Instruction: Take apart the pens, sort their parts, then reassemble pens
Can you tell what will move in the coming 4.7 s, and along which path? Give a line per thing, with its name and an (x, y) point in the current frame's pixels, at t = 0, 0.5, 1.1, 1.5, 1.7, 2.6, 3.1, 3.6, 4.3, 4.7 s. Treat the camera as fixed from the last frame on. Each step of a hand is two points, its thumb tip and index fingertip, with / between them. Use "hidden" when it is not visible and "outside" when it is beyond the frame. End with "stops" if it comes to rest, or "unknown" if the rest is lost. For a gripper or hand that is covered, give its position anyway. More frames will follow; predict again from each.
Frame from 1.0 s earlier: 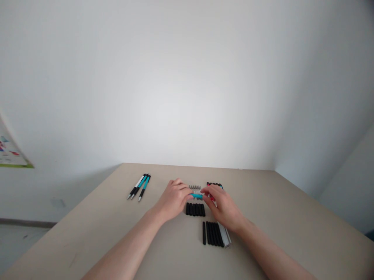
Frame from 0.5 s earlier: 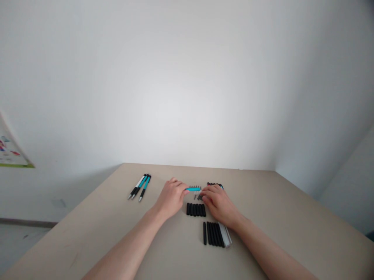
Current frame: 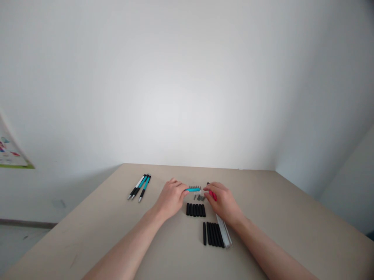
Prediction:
left hand: (188, 190)/(190, 192) (190, 193)/(192, 195) (191, 194)/(194, 197) (192, 194)/(194, 197) (191, 193)/(194, 196) (188, 191)/(192, 196) (187, 191)/(190, 194) (188, 191)/(192, 194) (191, 193)/(199, 196) (192, 194)/(201, 195)
right hand: (207, 192)/(203, 192) (207, 193)/(205, 194) (208, 193)/(202, 188) (208, 192)/(203, 188) (207, 191)/(205, 188) (210, 195)/(204, 189) (210, 201)/(203, 197) (208, 201)/(203, 204) (212, 191)/(201, 187) (210, 199)/(206, 198)

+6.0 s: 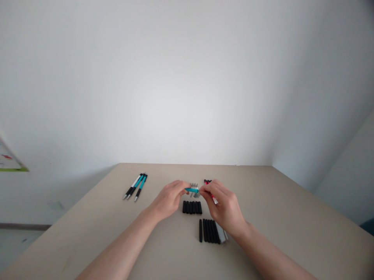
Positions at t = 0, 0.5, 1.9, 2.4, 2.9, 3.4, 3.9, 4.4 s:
teal pen barrel: (192, 190) (191, 190) (183, 187) (184, 186) (184, 187) (183, 186) (189, 190) (189, 190)
white ink refill: hidden hidden hidden hidden (222, 224) (237, 226) (208, 191) (204, 196)
left hand: (184, 191)/(191, 192) (190, 192)/(191, 186) (179, 189)/(186, 187) (180, 189)/(187, 187) (181, 189)/(188, 188) (180, 187)/(185, 184) (189, 192)/(193, 191) (187, 191)/(195, 190)
right hand: (205, 192)/(200, 196) (203, 192)/(198, 194) (224, 200)/(224, 204) (225, 206)/(225, 212) (223, 207)/(224, 212) (225, 205)/(225, 211) (209, 192)/(205, 191) (209, 189)/(204, 187)

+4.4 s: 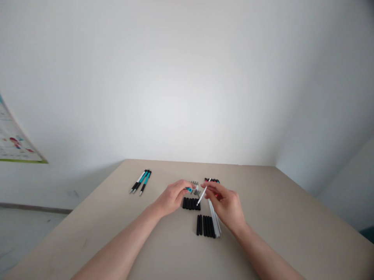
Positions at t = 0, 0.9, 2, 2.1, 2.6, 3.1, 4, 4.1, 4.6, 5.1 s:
white ink refill: (202, 195) (205, 193) (194, 192) stops
small metal spring: hidden hidden hidden hidden hidden hidden (203, 199) (203, 192) stops
right hand: (207, 189)/(203, 187) (199, 194)/(196, 190) (201, 192)/(201, 199) (201, 194)/(200, 197) (207, 199)/(198, 200) (204, 200)/(199, 201) (207, 197)/(205, 200) (209, 193)/(205, 195) stops

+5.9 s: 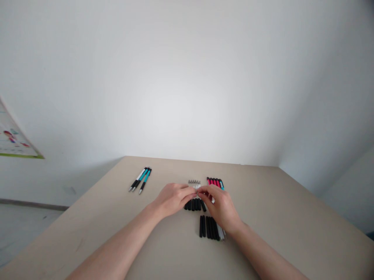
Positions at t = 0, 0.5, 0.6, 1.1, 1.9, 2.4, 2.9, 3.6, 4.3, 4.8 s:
short black rubber grip: (203, 206) (203, 203) (203, 203) (204, 202) (206, 190) (203, 203) stops
long black pen tube: (201, 226) (201, 226) (201, 226) (201, 226) (201, 226) (201, 226) (201, 226) (199, 210) (208, 189) (208, 188)
right hand: (201, 193)/(198, 194) (205, 205)/(200, 193) (206, 205)/(200, 193) (209, 204)/(200, 198) (210, 190)/(209, 190) (208, 197)/(203, 197) (201, 215)/(198, 203) (200, 221)/(195, 199) (206, 194)/(205, 186) (207, 194)/(203, 185)

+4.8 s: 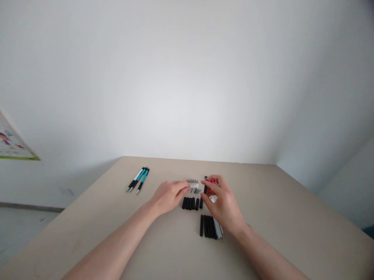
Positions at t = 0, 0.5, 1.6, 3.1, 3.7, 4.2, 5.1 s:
long black pen tube: (206, 186) (205, 187) (207, 186) (210, 183) (208, 189) (206, 192) (196, 196)
left hand: (188, 188)/(189, 191) (189, 188)/(190, 192) (188, 189)/(190, 193) (189, 190)/(191, 194) (189, 191)/(191, 194) (190, 192)/(191, 195) (193, 199)/(195, 197)
right hand: (205, 192)/(200, 183) (204, 192)/(200, 182) (207, 187)/(203, 186) (209, 186)/(207, 186) (206, 189)/(205, 188) (204, 192)/(202, 192) (198, 194)/(195, 198)

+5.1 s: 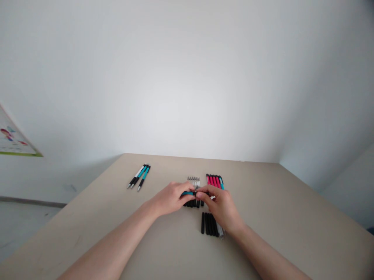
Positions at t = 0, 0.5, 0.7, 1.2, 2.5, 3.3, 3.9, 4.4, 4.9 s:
teal pen barrel: (188, 194) (187, 191) (187, 191) (187, 191) (187, 193) (189, 193) (191, 192) (191, 192) (184, 183)
long black pen tube: (197, 194) (198, 192) (196, 192) (196, 192) (195, 193) (196, 194) (197, 193) (197, 193) (193, 183)
left hand: (194, 197)/(196, 195) (192, 194)/(193, 193) (192, 194)/(194, 194) (191, 194)/(192, 194) (194, 197)/(195, 194) (193, 196)/(192, 199) (192, 195)/(192, 197) (192, 193)/(192, 197) (184, 184)/(186, 187)
right hand: (199, 192)/(196, 196) (204, 192)/(201, 195) (203, 190)/(204, 204) (201, 191)/(204, 204) (200, 193)/(202, 202) (199, 195)/(202, 205) (202, 190)/(209, 205) (202, 190)/(210, 205) (203, 196)/(202, 187)

